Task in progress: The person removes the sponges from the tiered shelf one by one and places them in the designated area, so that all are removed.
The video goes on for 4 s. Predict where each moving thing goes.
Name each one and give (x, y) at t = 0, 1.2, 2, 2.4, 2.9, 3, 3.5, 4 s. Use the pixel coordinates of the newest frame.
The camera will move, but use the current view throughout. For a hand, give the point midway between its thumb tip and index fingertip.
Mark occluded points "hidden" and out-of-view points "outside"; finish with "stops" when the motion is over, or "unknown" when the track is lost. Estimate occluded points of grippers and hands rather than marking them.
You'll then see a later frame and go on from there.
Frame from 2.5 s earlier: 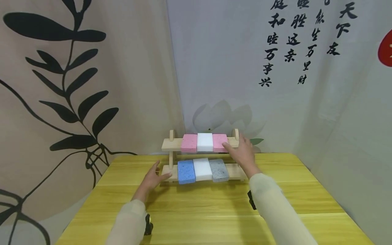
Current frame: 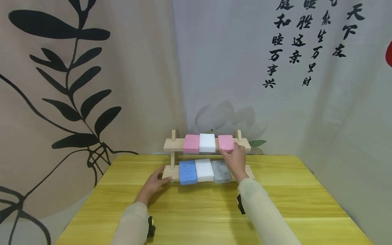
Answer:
pink sponge: (226, 142) (268, 143) (272, 159) (270, 166) (265, 171) stops
right hand: (224, 146) (266, 147) (271, 163) (268, 170) (265, 175) stops

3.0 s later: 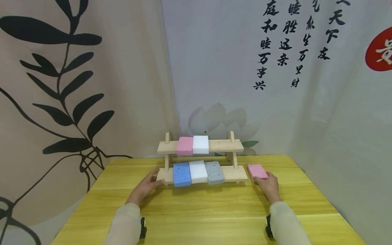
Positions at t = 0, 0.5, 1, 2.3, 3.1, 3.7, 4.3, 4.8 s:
right hand: (257, 175) (256, 178) (258, 177) (234, 149) (211, 144) (201, 144) (196, 146) (197, 146)

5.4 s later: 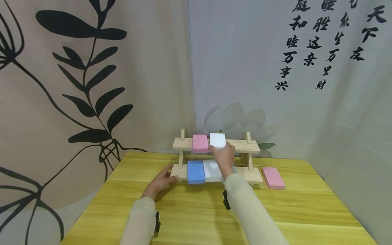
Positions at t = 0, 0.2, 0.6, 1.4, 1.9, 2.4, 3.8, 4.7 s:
white sponge: (217, 141) (222, 140) (234, 144) (262, 149) (279, 152) (292, 161) (297, 176) (297, 178)
right hand: (214, 145) (219, 144) (229, 147) (258, 152) (276, 156) (288, 164) (293, 179) (294, 180)

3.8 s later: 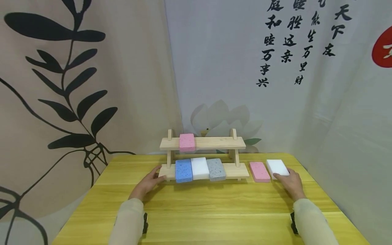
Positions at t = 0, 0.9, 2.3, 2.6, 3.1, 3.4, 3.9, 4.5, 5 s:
right hand: (277, 172) (278, 173) (265, 153) (259, 147) (247, 143) (237, 140) (221, 140) (202, 142) (192, 143)

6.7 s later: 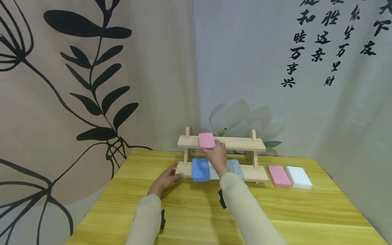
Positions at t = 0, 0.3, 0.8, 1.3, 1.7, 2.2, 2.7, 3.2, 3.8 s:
pink sponge: (207, 140) (212, 140) (227, 145) (250, 149) (274, 147) (293, 150) (308, 155) (319, 163) (324, 174)
right hand: (204, 144) (210, 144) (227, 148) (251, 153) (274, 151) (293, 154) (305, 159) (318, 166) (323, 176)

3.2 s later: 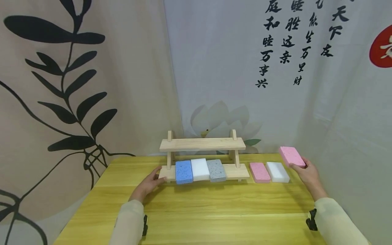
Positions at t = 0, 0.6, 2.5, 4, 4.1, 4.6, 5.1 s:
pink sponge: (292, 157) (297, 167) (296, 174) stops
right hand: (292, 160) (297, 169) unknown

